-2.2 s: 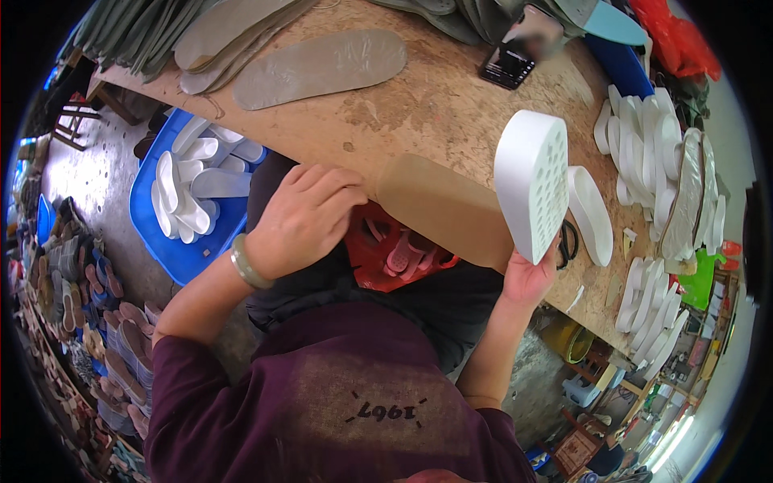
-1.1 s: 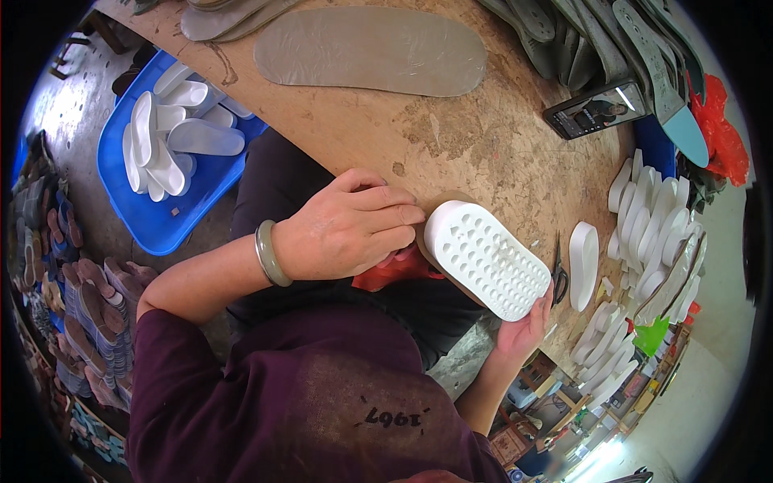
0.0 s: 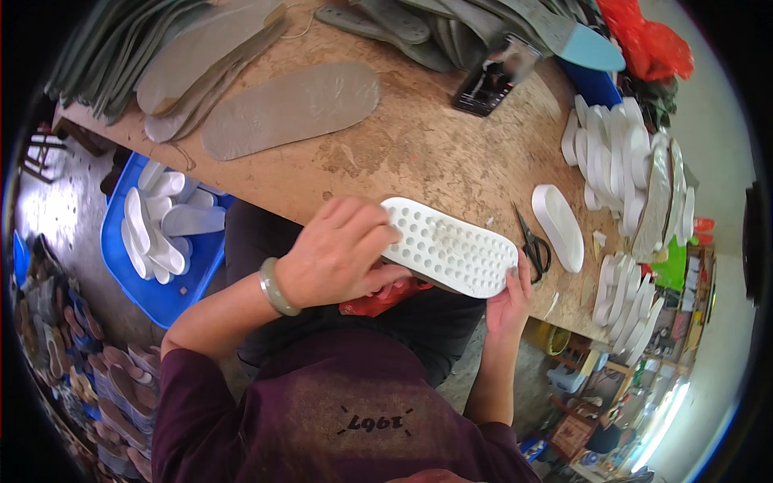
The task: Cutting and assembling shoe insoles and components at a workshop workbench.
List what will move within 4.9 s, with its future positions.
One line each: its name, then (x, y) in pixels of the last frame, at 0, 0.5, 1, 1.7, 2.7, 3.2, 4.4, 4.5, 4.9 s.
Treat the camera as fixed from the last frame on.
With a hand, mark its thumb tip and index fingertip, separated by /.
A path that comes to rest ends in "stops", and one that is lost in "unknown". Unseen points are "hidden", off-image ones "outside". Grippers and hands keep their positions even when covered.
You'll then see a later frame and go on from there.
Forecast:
white perforated shoe sole: (447, 249) (440, 244) (456, 246) (452, 238) (443, 262) (453, 258) (459, 296) (444, 275) hidden
tan insole sheet: (432, 281) hidden hidden hidden (470, 229) hidden (465, 322) (456, 295) (416, 229)
left hand: (390, 274)/(389, 238) (420, 279)/(467, 223) (414, 266)/(457, 226) (411, 262)/(451, 233) (400, 274)/(436, 277) (401, 277)/(442, 259) (416, 334)/(432, 286) (427, 306)/(431, 281) (402, 189)/(402, 195)
right hand: (510, 271)/(514, 248) (500, 255)/(504, 234) (511, 254)/(518, 232) (490, 265)/(498, 247) (516, 262)/(520, 247) (524, 269)/(522, 252) (563, 337)/(536, 258) (560, 330)/(545, 255) (498, 293)/(508, 246)

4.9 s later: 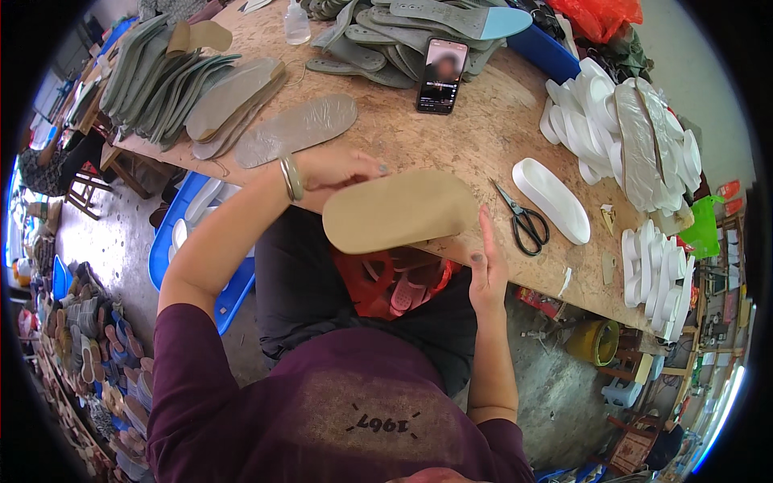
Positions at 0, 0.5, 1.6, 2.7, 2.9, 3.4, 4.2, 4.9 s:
tan insole sheet: (401, 211) (395, 194) (396, 201) (395, 204) (395, 203) (390, 198) (390, 197) (401, 197)
left hand: (381, 177)/(386, 186) (388, 251)/(388, 193) (384, 263)/(388, 210) (368, 253)/(373, 206) (344, 246)/(348, 205) (340, 230)/(327, 171) (342, 225)/(325, 164) (346, 225)/(352, 185)
right hand: (477, 250)/(486, 213) (404, 244)/(406, 192) (397, 255)/(406, 199) (419, 254)/(438, 205) (429, 253)/(451, 206) (365, 240)/(388, 192) (379, 234)/(407, 188) (351, 249)/(368, 201)

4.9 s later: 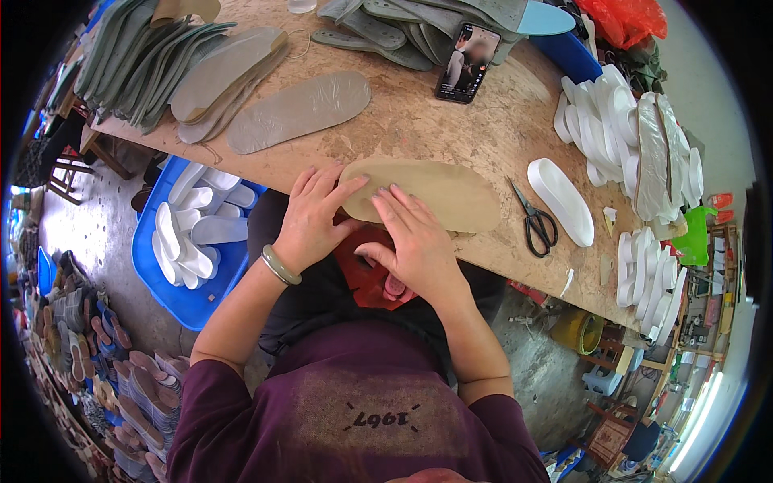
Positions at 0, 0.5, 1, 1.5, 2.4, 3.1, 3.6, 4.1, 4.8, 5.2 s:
white perforated shoe sole: hidden hidden hidden hidden hidden hidden (436, 204) (424, 206) (416, 208) (412, 199)
tan insole sheet: (418, 194) (417, 195) (421, 196) (420, 195) (421, 198) (424, 223) (441, 240) (440, 247) (426, 258) (413, 260)
left hand: (353, 220)/(363, 179) (355, 220)/(362, 179) (395, 239)/(409, 202) (394, 225)/(413, 204) (393, 221)/(412, 205) (404, 269)/(421, 250) (405, 284)/(413, 259) (405, 264)/(400, 225) (409, 249)/(402, 213) (408, 230)/(401, 202)
right hand: (362, 250)/(383, 198) (458, 243)/(471, 211) (441, 246)/(453, 210) (437, 230)/(429, 207) (432, 233)/(450, 203) (413, 273)/(398, 259) (428, 262)/(425, 250) (424, 270)/(438, 244) (436, 256)/(456, 229) (449, 230)/(468, 208)

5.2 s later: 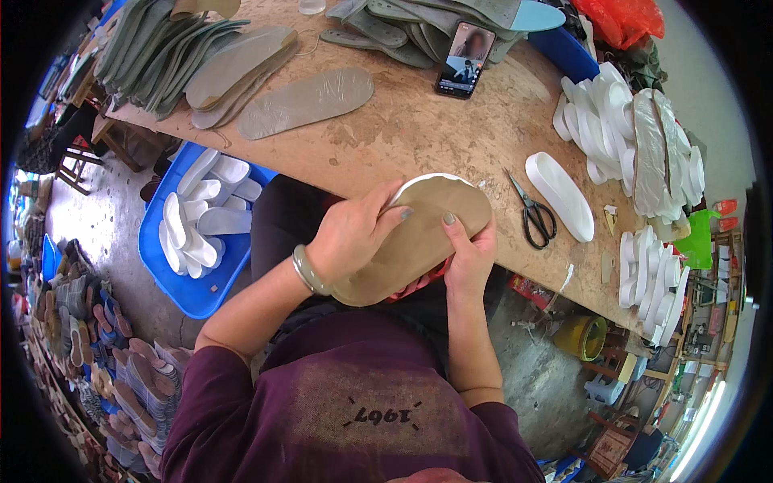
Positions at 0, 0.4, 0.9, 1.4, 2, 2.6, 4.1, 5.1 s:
white perforated shoe sole: (411, 184) (427, 183) (427, 192) hidden hidden hidden hidden hidden
tan insole sheet: (411, 243) (399, 246) (389, 250) (390, 201) (378, 197) (383, 191) stops
left hand: (405, 212)/(400, 186) (412, 203)/(409, 185) (412, 209)/(411, 187) (421, 165)/(414, 159) (422, 236)/(432, 209) (423, 234)/(434, 213) (414, 228)/(431, 207) (412, 228)/(429, 210)
right hand: (446, 215)/(466, 195) (445, 208)/(455, 189) (437, 214)/(443, 196) (452, 183)/(455, 174) (444, 183)/(448, 177) (533, 229)/(541, 212) (430, 167)/(425, 148) (527, 200)/(539, 183)

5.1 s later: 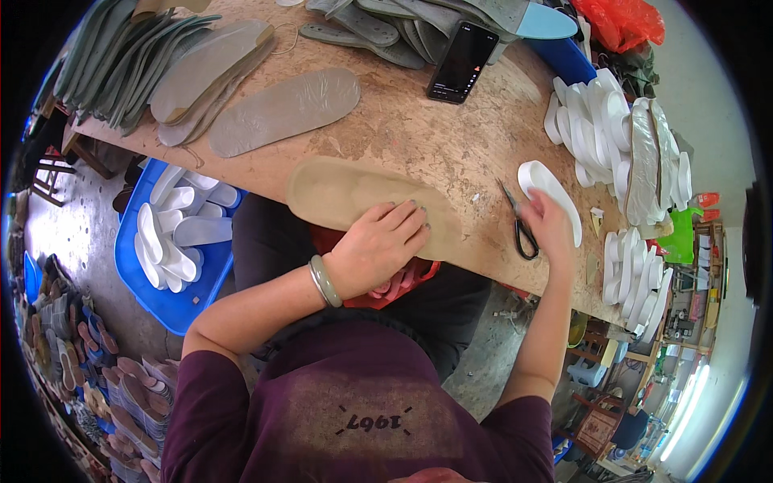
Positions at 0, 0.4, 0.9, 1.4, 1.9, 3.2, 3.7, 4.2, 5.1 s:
tan insole sheet: (373, 203) (379, 202) (403, 214) (405, 212) (400, 214) (403, 211) (405, 208) (399, 208) (394, 207)
black scissors: (521, 222) (523, 221) (540, 226) (514, 230) (442, 241) (429, 245) (472, 190) (435, 231) (415, 231)
left hand: (406, 247)/(424, 229) (405, 249)/(428, 233) (432, 261)/(449, 246) (429, 263)/(451, 246) (427, 271)/(439, 257) (429, 271)/(448, 259) (426, 262)/(446, 244) (415, 264)/(433, 247) (403, 257)/(422, 239)
right hand: (520, 210)/(532, 191) (515, 231)/(533, 211) (538, 228)/(538, 210) (494, 227)/(504, 198) (448, 238)/(436, 220) (431, 245)/(419, 226) (452, 190)/(449, 177) (432, 227)/(423, 207) (415, 221)/(407, 198)

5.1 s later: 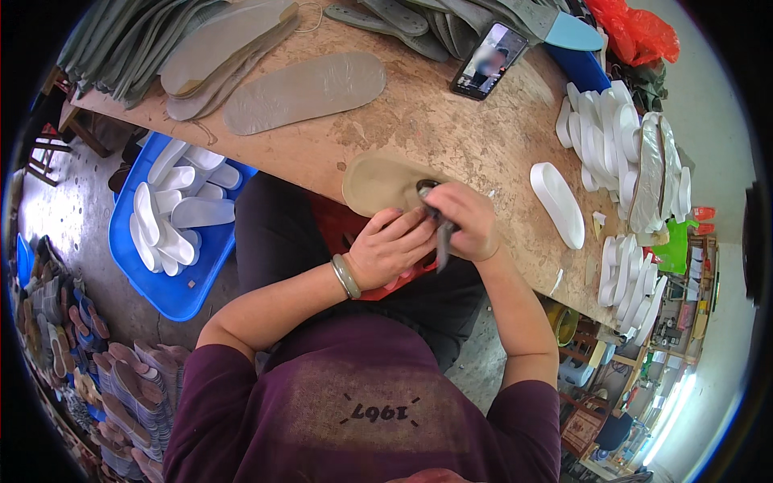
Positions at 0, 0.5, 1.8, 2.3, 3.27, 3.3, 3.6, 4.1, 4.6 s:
tan insole sheet: (411, 197) (407, 193) (416, 201) (415, 191) (433, 214) (434, 213) (419, 204) (438, 217) (427, 218)
black scissors: (440, 222) (420, 217) (470, 170) (458, 148) (524, 201) (527, 205) (548, 228) (541, 211) (531, 206)
left hand: (417, 247)/(437, 230) (415, 249)/(433, 236) (417, 244)/(442, 228) (418, 243)/(442, 224) (428, 194)/(429, 170) (427, 186)/(427, 163) (415, 178)/(407, 166) (444, 228)/(442, 200) (451, 252)/(456, 195)
right hand: (432, 211)/(427, 188) (428, 217)/(406, 200) (443, 176)/(445, 156) (436, 150)/(431, 137) (520, 199)/(523, 187) (524, 206)/(526, 194) (555, 230)/(554, 210) (541, 208)/(544, 190) (531, 202)/(534, 184)

